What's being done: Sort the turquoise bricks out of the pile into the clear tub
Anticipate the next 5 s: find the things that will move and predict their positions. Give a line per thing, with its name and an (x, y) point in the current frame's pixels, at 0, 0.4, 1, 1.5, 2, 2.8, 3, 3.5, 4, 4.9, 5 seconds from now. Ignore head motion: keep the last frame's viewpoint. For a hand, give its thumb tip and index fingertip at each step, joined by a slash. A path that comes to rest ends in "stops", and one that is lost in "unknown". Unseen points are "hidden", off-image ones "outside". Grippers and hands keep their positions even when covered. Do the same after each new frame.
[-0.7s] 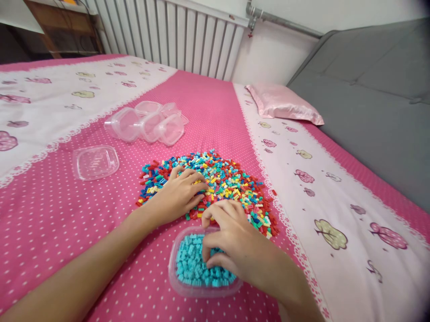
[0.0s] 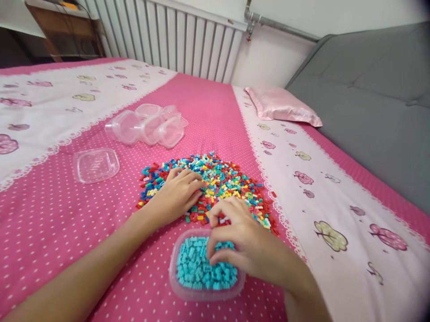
left hand: (202, 191)/(205, 189) (203, 190)/(210, 182) (207, 197)/(213, 190) (206, 197)/(212, 193) (205, 197)/(210, 195) (206, 197)/(210, 195) (206, 197)/(210, 195) (206, 199)/(210, 196) (206, 196)/(210, 194) stops
right hand: (206, 255)/(209, 256) (233, 186)/(225, 177) (220, 194)/(210, 187) (220, 194)/(210, 194) (221, 192)/(215, 188) (215, 195)/(212, 192) (215, 197)/(210, 193) (215, 196)/(212, 194) (219, 199)/(217, 194) (216, 265)/(208, 266) (215, 261)/(213, 265)

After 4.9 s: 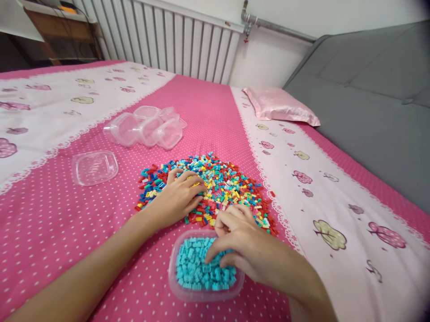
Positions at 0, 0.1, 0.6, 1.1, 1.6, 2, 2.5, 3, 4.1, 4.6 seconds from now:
small turquoise brick: hidden hidden hidden hidden hidden hidden hidden hidden (179, 171) (209, 217)
left hand: (203, 196)/(208, 193) (203, 196)/(207, 193) (202, 195)/(206, 192) (170, 167)/(175, 166) (148, 176)/(152, 172) (141, 165)/(150, 160) (174, 173)/(176, 171) (173, 174)/(176, 174) (175, 175)/(179, 172) (213, 217)/(205, 211)
right hand: (215, 266)/(207, 267) (214, 262)/(212, 266) (214, 261)/(214, 271) (221, 234)/(219, 247) (232, 195)/(227, 198) (231, 196)/(229, 197) (230, 192)/(227, 194) (227, 193)/(222, 195) (225, 193)/(221, 196) (206, 219)/(209, 216)

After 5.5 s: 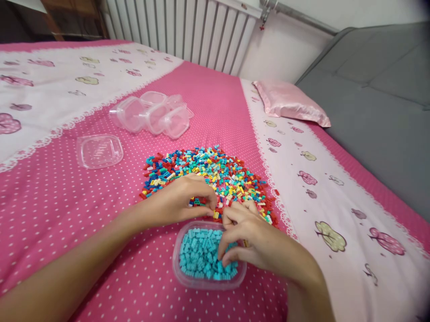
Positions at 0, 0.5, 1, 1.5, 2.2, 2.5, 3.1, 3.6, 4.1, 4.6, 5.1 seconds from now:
small turquoise brick: hidden hidden hidden hidden (210, 185) (218, 212) (222, 254) hidden hidden hidden hidden
left hand: (217, 214)/(213, 215) (204, 187)/(201, 189) (172, 156)/(176, 156) (181, 165)/(183, 164) (205, 182)/(206, 184) (219, 210)/(218, 212) (212, 200)/(210, 193) (212, 198)/(209, 193) (177, 152)/(175, 157) (179, 160)/(181, 162) (177, 164)/(178, 165)
right hand: (216, 265)/(218, 265) (219, 265)/(223, 263) (215, 240)/(220, 244) (203, 230)/(208, 234) (221, 197)/(219, 194) (217, 211)/(221, 215) (220, 259)/(227, 258) (221, 254)/(227, 254) (222, 232)/(231, 236) (209, 207)/(209, 212) (208, 205)/(208, 210)

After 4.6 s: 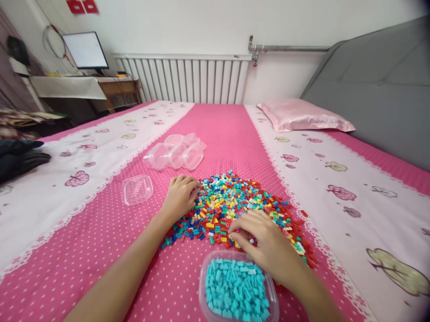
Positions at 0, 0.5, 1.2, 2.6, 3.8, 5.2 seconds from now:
small turquoise brick: hidden hidden (235, 230) (234, 295) hidden hidden
left hand: (200, 188)/(202, 189) (199, 192)/(200, 192) (237, 234)/(230, 235) (235, 248)/(228, 240) (224, 206)/(219, 212) (200, 190)/(202, 192)
right hand: (231, 233)/(232, 239) (230, 230)/(230, 236) (231, 233)/(234, 229) (236, 296)/(237, 302) (238, 292)/(241, 300) (239, 229)/(240, 238)

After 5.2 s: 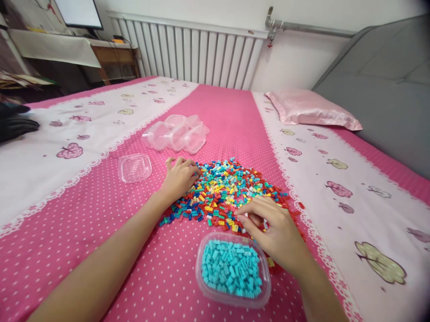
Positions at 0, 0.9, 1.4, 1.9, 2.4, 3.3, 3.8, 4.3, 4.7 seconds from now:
clear tub of turquoise bricks: (232, 270) (232, 270) (232, 270) (243, 273) (231, 265) (227, 260) (224, 272) (224, 270) (224, 269)
right hand: (239, 214)/(238, 222) (252, 188)/(249, 189) (255, 224)/(257, 217) (277, 244)/(273, 240) (249, 267)/(260, 227) (232, 284)/(249, 231) (223, 303)/(245, 239) (229, 279)/(246, 241) (231, 280)/(245, 242)

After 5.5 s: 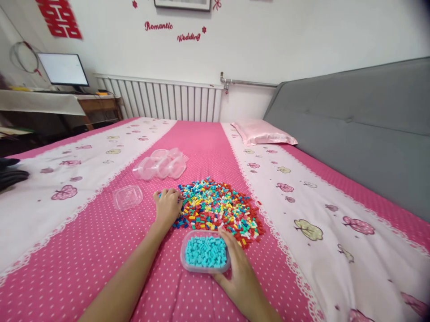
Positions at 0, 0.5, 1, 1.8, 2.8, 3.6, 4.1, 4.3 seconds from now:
left hand: (181, 198)/(182, 200) (186, 197)/(185, 198) (194, 210)/(191, 200) (211, 239)/(217, 236) (168, 190)/(169, 189) (182, 199)/(185, 199) stops
right hand: (211, 265)/(217, 232) (213, 265)/(218, 232) (213, 267)/(218, 231) (213, 268)/(221, 230) (214, 267)/(220, 231) (214, 267)/(214, 241) (212, 268)/(215, 237) (212, 268)/(216, 237)

